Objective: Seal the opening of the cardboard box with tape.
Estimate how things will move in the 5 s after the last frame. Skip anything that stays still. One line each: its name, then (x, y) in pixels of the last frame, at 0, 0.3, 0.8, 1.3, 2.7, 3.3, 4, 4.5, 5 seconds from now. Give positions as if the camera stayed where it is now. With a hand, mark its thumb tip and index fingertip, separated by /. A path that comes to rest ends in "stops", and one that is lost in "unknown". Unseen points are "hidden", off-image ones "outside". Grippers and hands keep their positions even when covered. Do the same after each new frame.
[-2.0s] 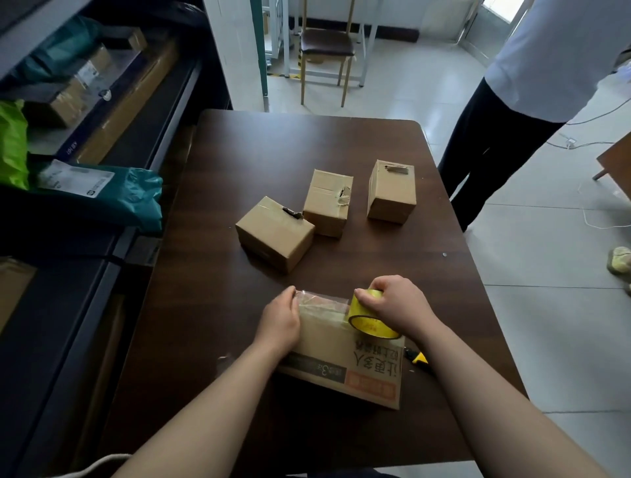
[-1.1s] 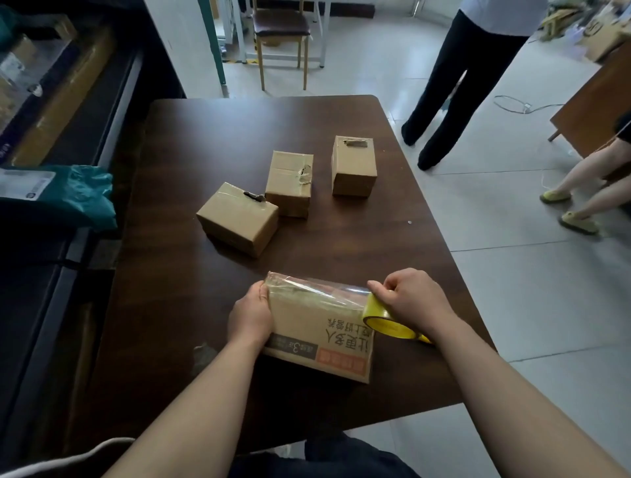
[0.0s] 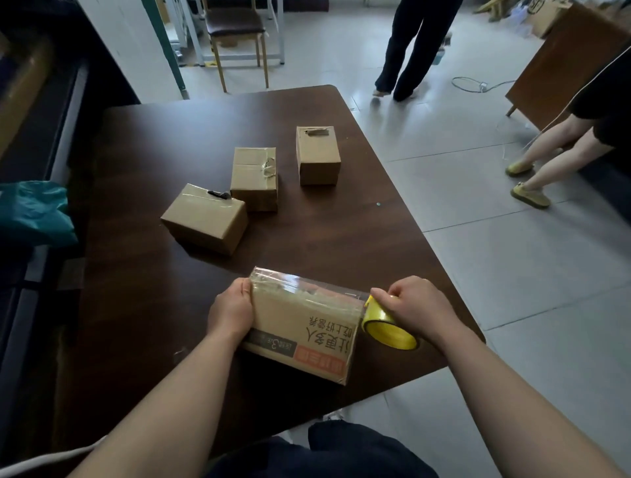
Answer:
printed cardboard box with orange sides and shipping label: (303, 325) (302, 325) (303, 327) (304, 328) (293, 301) (237, 295) (205, 294) (213, 299) (274, 297)
yellow tape roll: (390, 324) (397, 335) (394, 336) (376, 328) (335, 260) (313, 267) (274, 276) (270, 273) (317, 263)
left hand: (246, 279)/(253, 286) (247, 279)/(254, 286) (248, 278)/(256, 287) (250, 276)/(254, 277) (291, 275)/(261, 253) (219, 272)/(218, 257) (181, 262)/(159, 229) (239, 281)/(183, 230) (244, 282)/(210, 258)
right hand: (371, 285)/(391, 308) (378, 300)/(398, 324) (377, 304)/(391, 322) (370, 307)/(381, 324) (326, 239)/(344, 257) (291, 244)/(310, 258) (256, 250)/(278, 267) (269, 244)/(290, 267) (302, 232)/(323, 254)

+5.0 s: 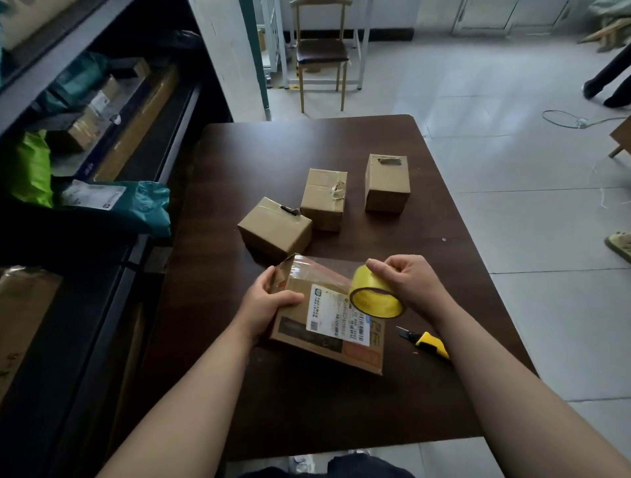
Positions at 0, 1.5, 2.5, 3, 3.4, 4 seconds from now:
printed cardboard box with orange sides and shipping label: (328, 317) (312, 313) (305, 306) (300, 300) (301, 287) (273, 281)
yellow tape roll: (377, 293) (410, 315) (377, 335) (377, 319) (353, 265) (351, 284)
left hand: (304, 298)/(275, 269) (278, 296)/(285, 285) (341, 317)/(303, 268) (344, 318)/(305, 266) (301, 271)/(281, 254) (250, 261)/(260, 268)
right hand: (367, 261)/(384, 285) (393, 286)/(407, 303) (370, 307)/(377, 329) (378, 297)/(397, 321) (344, 239)/(358, 257) (336, 259)/(349, 275)

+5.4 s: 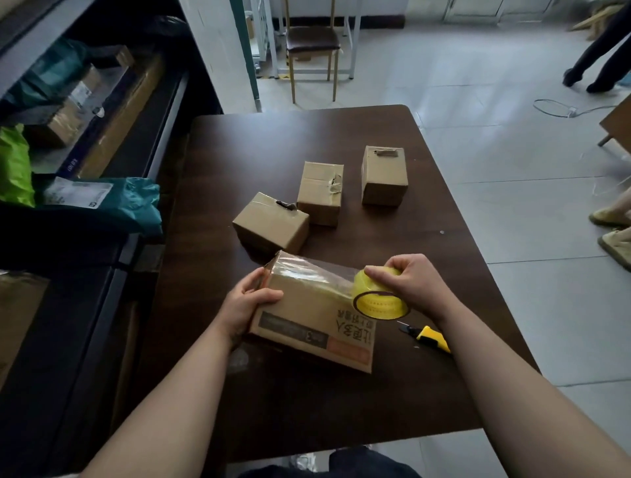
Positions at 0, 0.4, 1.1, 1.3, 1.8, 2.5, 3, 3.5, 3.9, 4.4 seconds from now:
printed cardboard box with orange sides and shipping label: (315, 313) (301, 314) (302, 316) (302, 315) (299, 301) (300, 300) (307, 302) stops
yellow tape roll: (381, 295) (401, 304) (390, 307) (386, 309) (366, 336) (383, 365) (388, 366) (380, 367) (380, 367) (368, 380)
yellow and black utility knife: (433, 339) (433, 339) (433, 339) (433, 339) (433, 339) (433, 339) (486, 349) (457, 332) (437, 332) (421, 324)
left hand: (282, 296)/(269, 271) (262, 296)/(256, 276) (263, 296)/(262, 281) (264, 294)/(267, 281) (303, 270)/(295, 246) (332, 290)/(306, 259) (360, 351)/(354, 366) (382, 360)/(369, 339) (365, 338)/(365, 340) (357, 342)/(358, 354)
right hand: (364, 270)/(379, 285) (383, 283)/(400, 296) (373, 289)/(389, 300) (371, 291)/(388, 304) (364, 312)/(371, 336) (379, 354)/(386, 372) (416, 337)/(420, 323) (424, 331)/(417, 320) (406, 323)/(397, 315) (417, 326)/(407, 310)

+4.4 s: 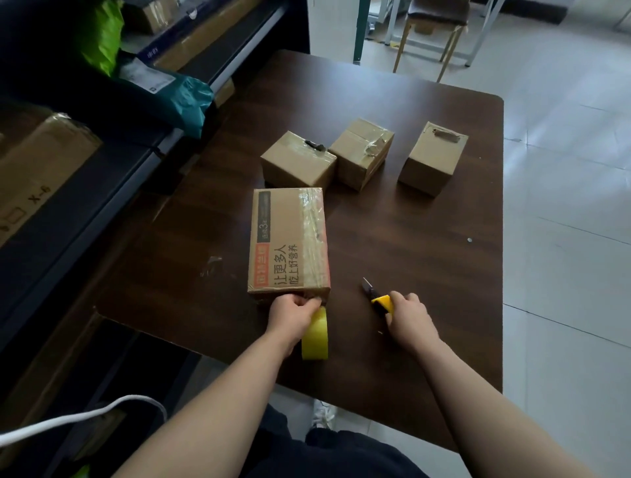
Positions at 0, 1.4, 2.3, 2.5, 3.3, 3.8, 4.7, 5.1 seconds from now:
printed cardboard box with orange sides and shipping label: (289, 243) (289, 243) (266, 237) (265, 263) (269, 262) (266, 269) (286, 240) (288, 245)
yellow tape roll: (314, 333) (238, 248) (161, 256) (173, 259) stops
left hand: (320, 296)/(316, 307) (221, 227)/(208, 202) (207, 228)/(206, 213) (243, 230)/(239, 210) (247, 220)/(237, 213) (253, 244)/(241, 211) (233, 202)/(234, 199) (234, 201)/(244, 210)
right hand: (389, 313)/(390, 295) (252, 237)/(254, 236) (254, 272)/(312, 220) (278, 301)/(296, 226) (287, 263)/(312, 235) (294, 259)/(326, 236) (352, 223)/(351, 222) (358, 255)/(346, 245)

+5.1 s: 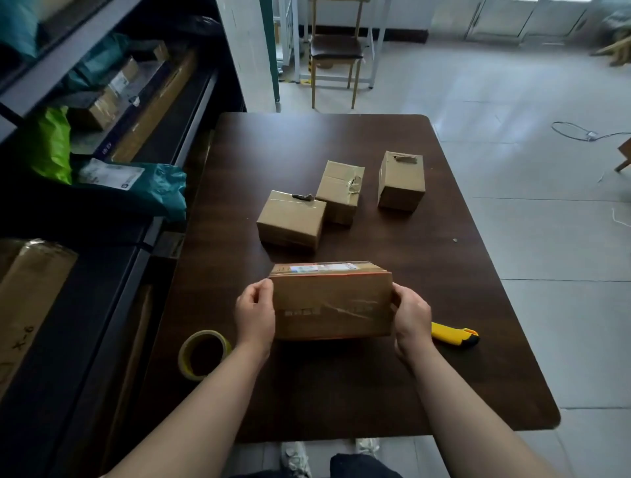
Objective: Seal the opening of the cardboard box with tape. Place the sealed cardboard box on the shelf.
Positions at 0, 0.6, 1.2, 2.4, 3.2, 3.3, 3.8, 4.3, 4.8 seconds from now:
printed cardboard box with orange sides and shipping label: (331, 301) (324, 300) (325, 302) (304, 289) outside hidden hidden hidden hidden
left hand: (268, 277)/(274, 281) (325, 312)/(267, 306) (260, 306)/(269, 310) (294, 310)/(261, 313) unknown
right hand: (396, 289)/(382, 283) (333, 311)/(379, 309) (383, 318)/(368, 321) (340, 267)/(331, 266) outside unknown

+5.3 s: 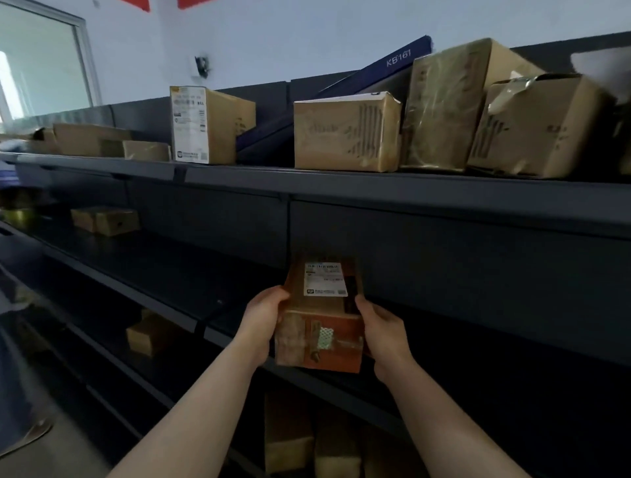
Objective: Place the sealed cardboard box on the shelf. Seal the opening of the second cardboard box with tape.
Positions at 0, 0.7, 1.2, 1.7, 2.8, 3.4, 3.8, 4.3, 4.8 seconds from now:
printed cardboard box with orange sides and shipping label: (320, 311) (303, 284) (304, 286) (304, 286) hidden hidden hidden hidden hidden
left hand: (288, 292)/(299, 293) (261, 261)/(272, 264) (299, 262)/(306, 250) (547, 365)/(565, 353) unknown
right hand: (357, 292)/(353, 299) (315, 267)/(317, 277) (372, 273)/(373, 274) outside unknown

